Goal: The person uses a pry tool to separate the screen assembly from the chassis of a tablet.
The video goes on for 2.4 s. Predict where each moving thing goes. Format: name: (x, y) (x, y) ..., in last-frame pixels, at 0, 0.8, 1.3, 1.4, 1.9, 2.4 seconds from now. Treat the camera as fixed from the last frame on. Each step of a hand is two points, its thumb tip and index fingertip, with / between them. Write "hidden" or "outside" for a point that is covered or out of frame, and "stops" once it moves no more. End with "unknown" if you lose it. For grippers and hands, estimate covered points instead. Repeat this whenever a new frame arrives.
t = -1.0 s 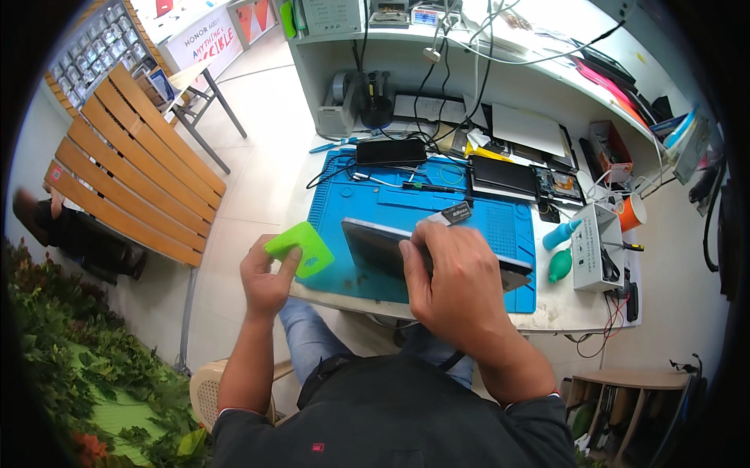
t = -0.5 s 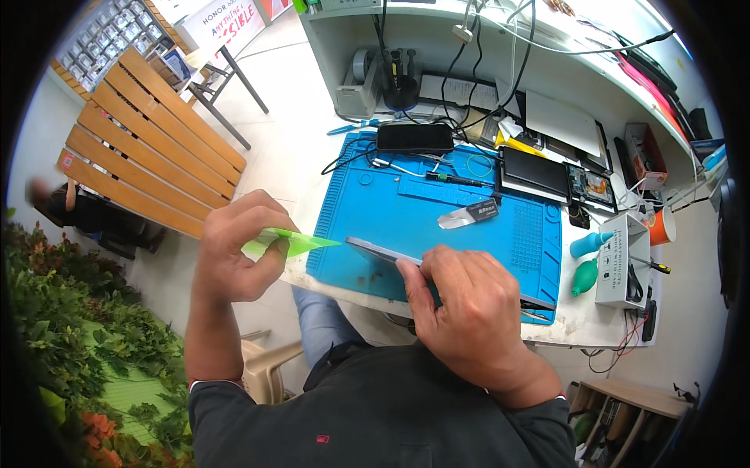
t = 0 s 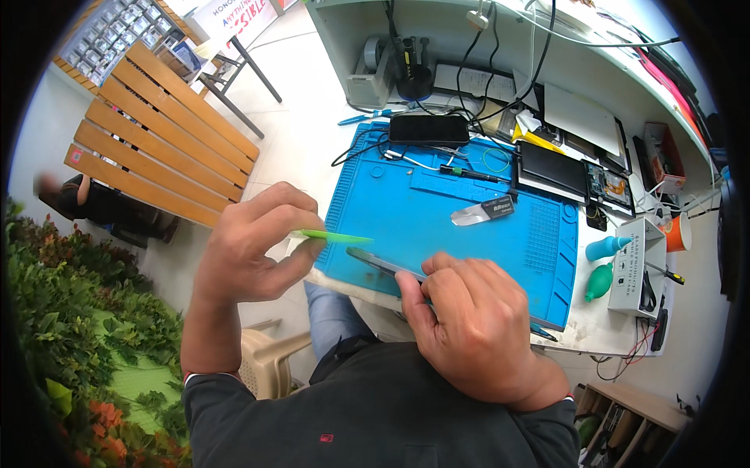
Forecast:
green plastic pry card: (332, 236) (329, 275) (333, 279) (336, 280) (337, 272) (381, 231)
dark gray tablet: (401, 270) (401, 272) (400, 271) (401, 270) (401, 265) (521, 313)
left hand: (314, 243)/(325, 227) (291, 299)/(315, 262) (302, 302)/(319, 267) (304, 298)/(323, 265) (314, 267)/(327, 251) (401, 211)/(404, 179)

